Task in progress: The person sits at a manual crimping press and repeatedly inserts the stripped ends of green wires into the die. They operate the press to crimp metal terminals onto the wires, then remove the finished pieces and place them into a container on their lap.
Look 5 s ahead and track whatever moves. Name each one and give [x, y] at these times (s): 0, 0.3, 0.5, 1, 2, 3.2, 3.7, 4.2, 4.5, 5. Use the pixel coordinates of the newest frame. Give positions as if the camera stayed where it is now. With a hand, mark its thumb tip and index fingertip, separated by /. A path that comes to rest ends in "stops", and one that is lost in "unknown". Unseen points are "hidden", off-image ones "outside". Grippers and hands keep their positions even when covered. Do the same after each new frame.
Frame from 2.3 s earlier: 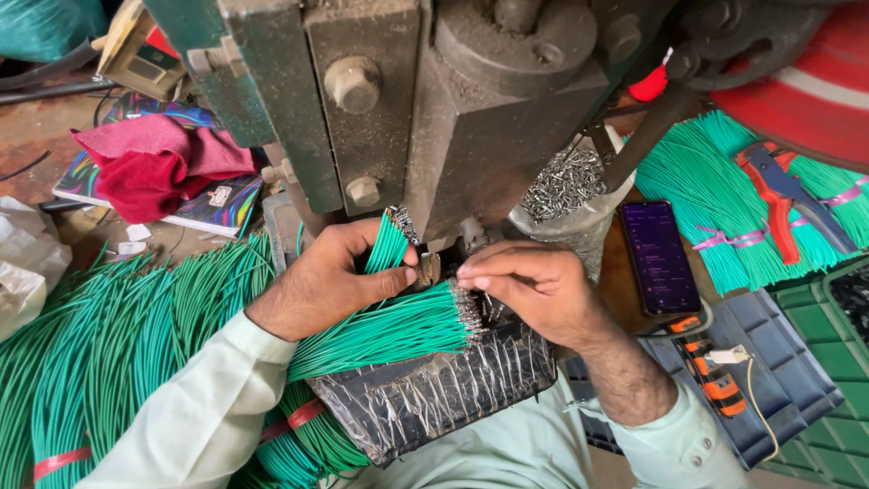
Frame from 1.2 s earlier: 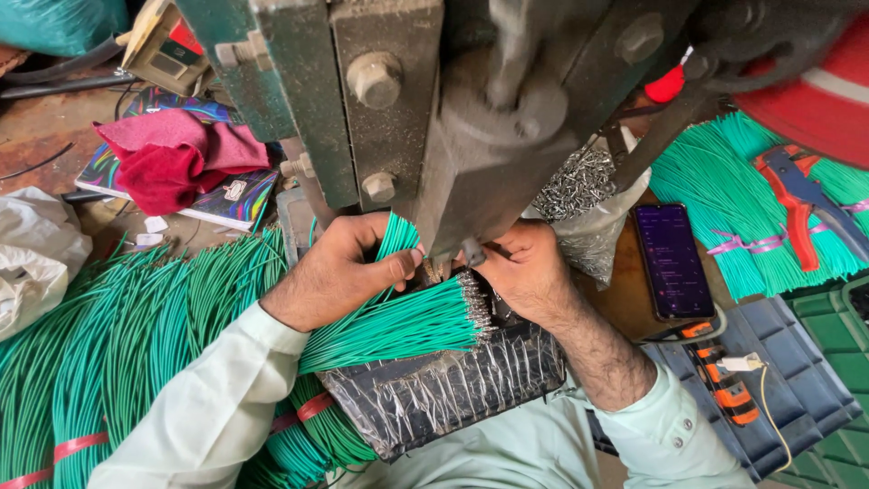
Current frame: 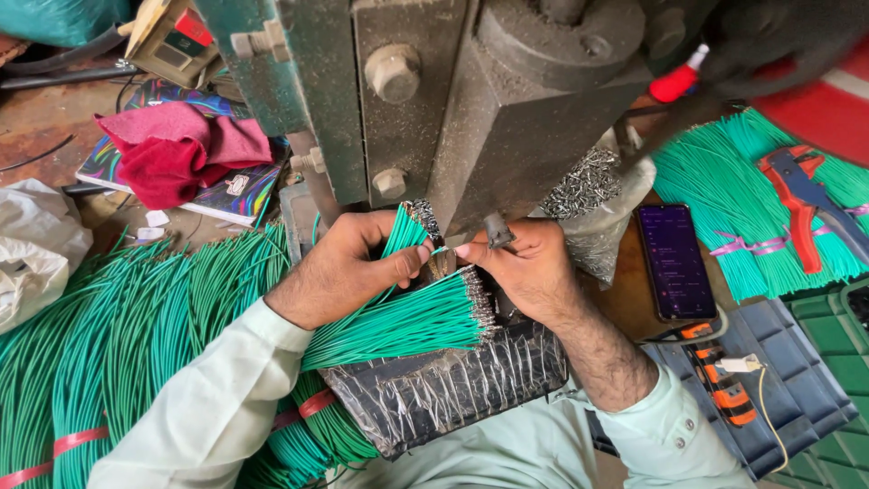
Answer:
bunch of green wires: [405, 236] [403, 234] [403, 233] [405, 233] [404, 232] [409, 239] [427, 267] [414, 242] stops
handful of small metal terminals: hidden hidden hidden hidden hidden hidden [564, 200] [521, 297] [511, 312] [511, 312]
left hand: [423, 261]/[427, 261] [423, 256]/[422, 259] [420, 253]/[426, 256] [423, 257]/[421, 266] [422, 256]/[426, 257] [430, 270]/[431, 260] [430, 292]/[423, 267] [428, 273]/[438, 259] [428, 277]/[429, 265] [423, 268]/[429, 265]
right hand: [466, 250]/[470, 252] [468, 263]/[465, 255] [498, 293]/[493, 281] [481, 250]/[475, 243] [516, 304]/[515, 294] [482, 269]/[475, 258] [568, 196]/[561, 187] [527, 298]/[517, 290] [538, 296]/[526, 285] [493, 251]/[487, 240]

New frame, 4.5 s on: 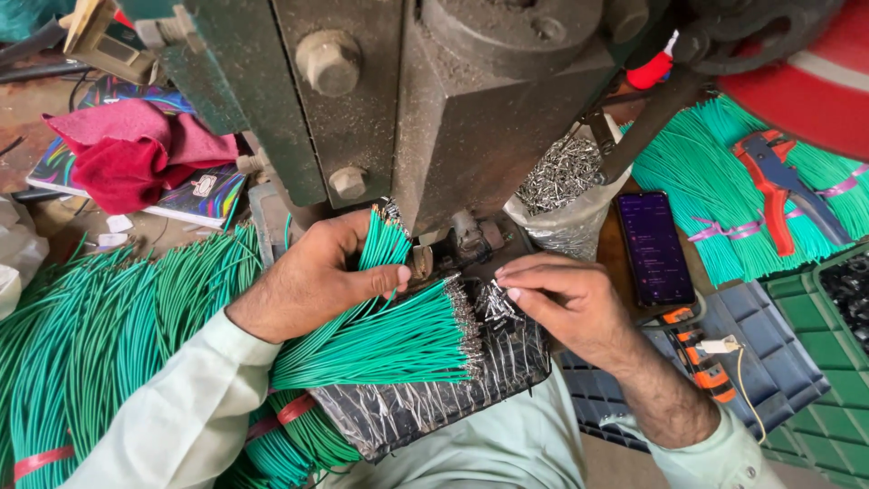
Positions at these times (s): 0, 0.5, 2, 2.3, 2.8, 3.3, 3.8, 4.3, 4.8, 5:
left hand: [402, 278]/[403, 266] [396, 269]/[403, 266] [400, 269]/[400, 270] [401, 267]/[394, 270] [394, 259]/[398, 264] [402, 277]/[397, 266] [399, 266]/[396, 269] [394, 258]/[400, 265] [398, 264]/[400, 269] [397, 265]/[397, 267]
right hand: [517, 292]/[505, 282] [469, 248]/[463, 237] [481, 277]/[478, 264] [493, 279]/[492, 269] [440, 252]/[449, 256] [472, 281]/[464, 268] [491, 267]/[487, 261] [438, 252]/[443, 255] [492, 300]/[485, 286] [497, 288]/[494, 279]

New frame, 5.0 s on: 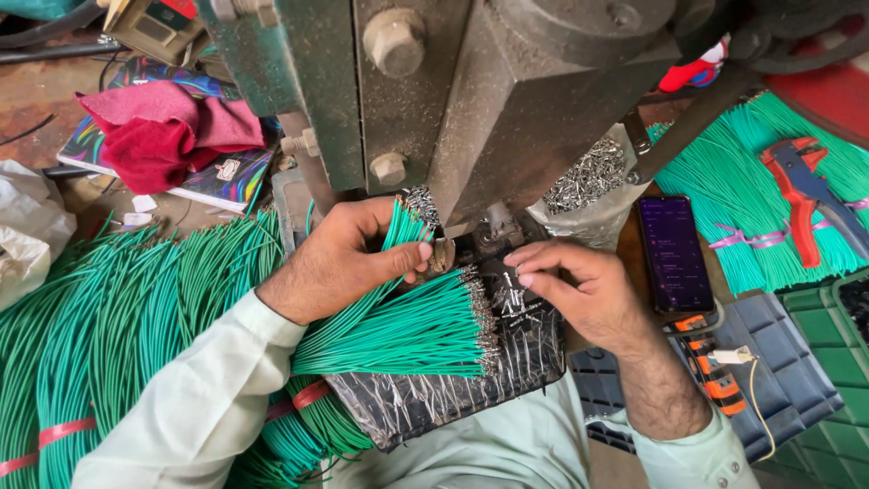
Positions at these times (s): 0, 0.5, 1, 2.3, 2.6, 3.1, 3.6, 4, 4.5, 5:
right hand: [523, 282]/[520, 273] [473, 239]/[471, 239] [480, 259]/[474, 249] [476, 256]/[471, 246] [518, 284]/[514, 270] [473, 242]/[472, 239] [468, 252]/[466, 244] [517, 292]/[511, 282] [515, 285]/[515, 276] [473, 240]/[468, 236]

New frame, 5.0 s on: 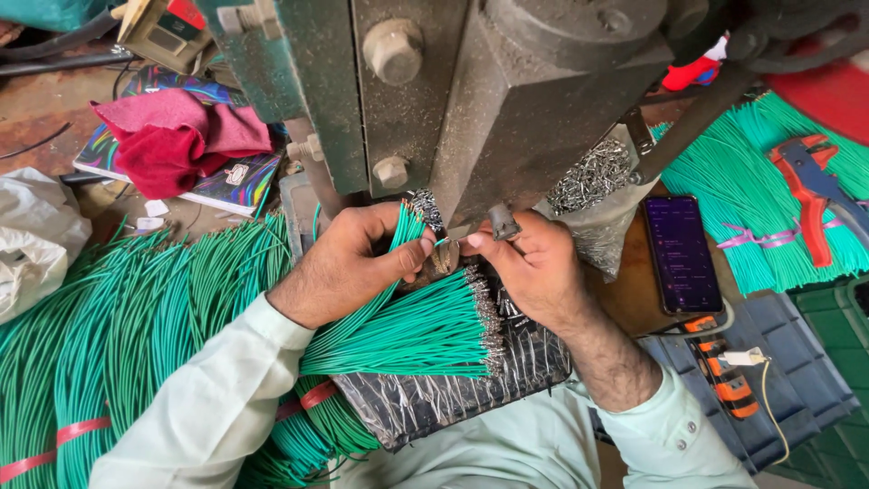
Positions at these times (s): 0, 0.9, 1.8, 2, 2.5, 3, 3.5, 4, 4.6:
right hand: [477, 241]/[472, 237] [513, 284]/[509, 274] [481, 235]/[478, 237] [468, 243]/[475, 249] [465, 244]/[470, 245] [505, 299]/[507, 287] [476, 240]/[474, 239] [472, 251]/[470, 244] [529, 278]/[523, 269]

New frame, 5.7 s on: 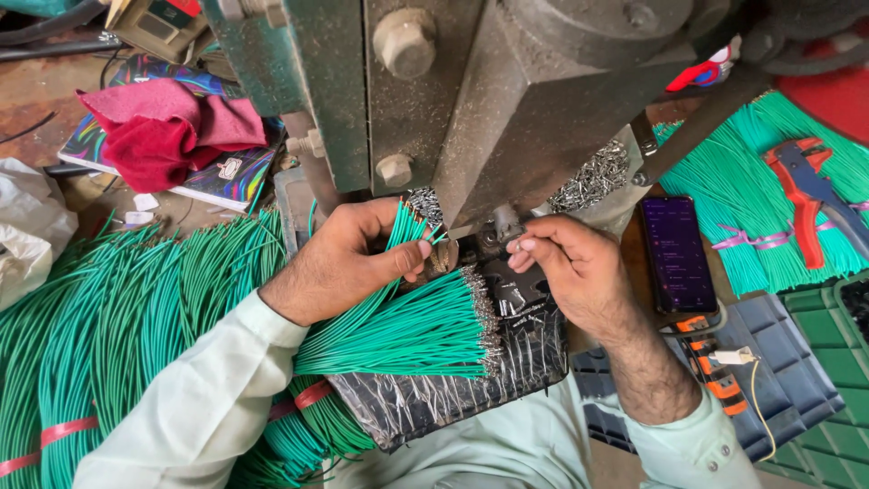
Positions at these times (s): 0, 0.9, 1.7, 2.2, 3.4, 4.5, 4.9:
left hand: [427, 253]/[424, 257] [421, 250]/[423, 256] [423, 251]/[422, 253] [421, 247]/[422, 256] [421, 247]/[422, 253] [425, 262]/[430, 252] [425, 273]/[438, 255]
right hand: [529, 241]/[521, 233] [464, 241]/[473, 243] [520, 263]/[516, 249] [473, 242]/[472, 238] [481, 240]/[474, 234] [515, 289]/[523, 286] [482, 241]/[480, 233]

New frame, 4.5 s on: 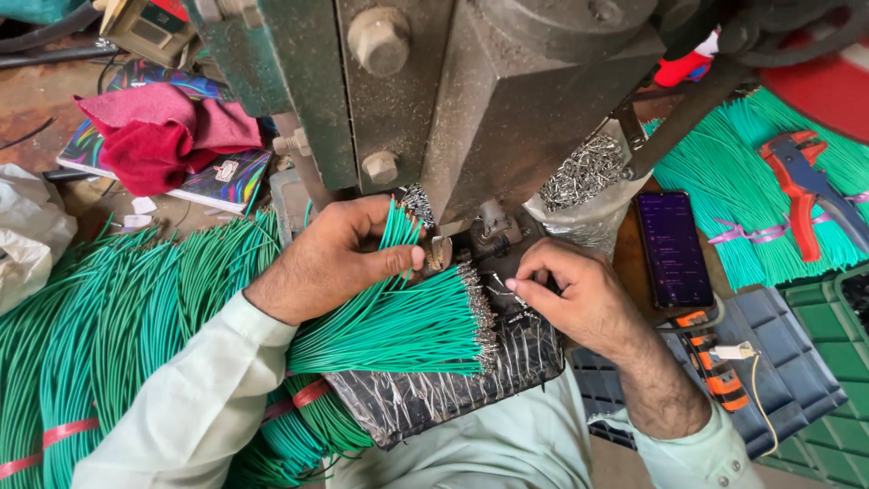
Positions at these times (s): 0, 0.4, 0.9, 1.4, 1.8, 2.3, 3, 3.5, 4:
right hand: [513, 285]/[522, 282] [480, 237]/[477, 230] [458, 238]/[468, 243] [458, 238]/[466, 243] [465, 252]/[463, 243] [503, 257]/[498, 249] [463, 237]/[468, 240] [510, 295]/[508, 285] [495, 238]/[492, 227]

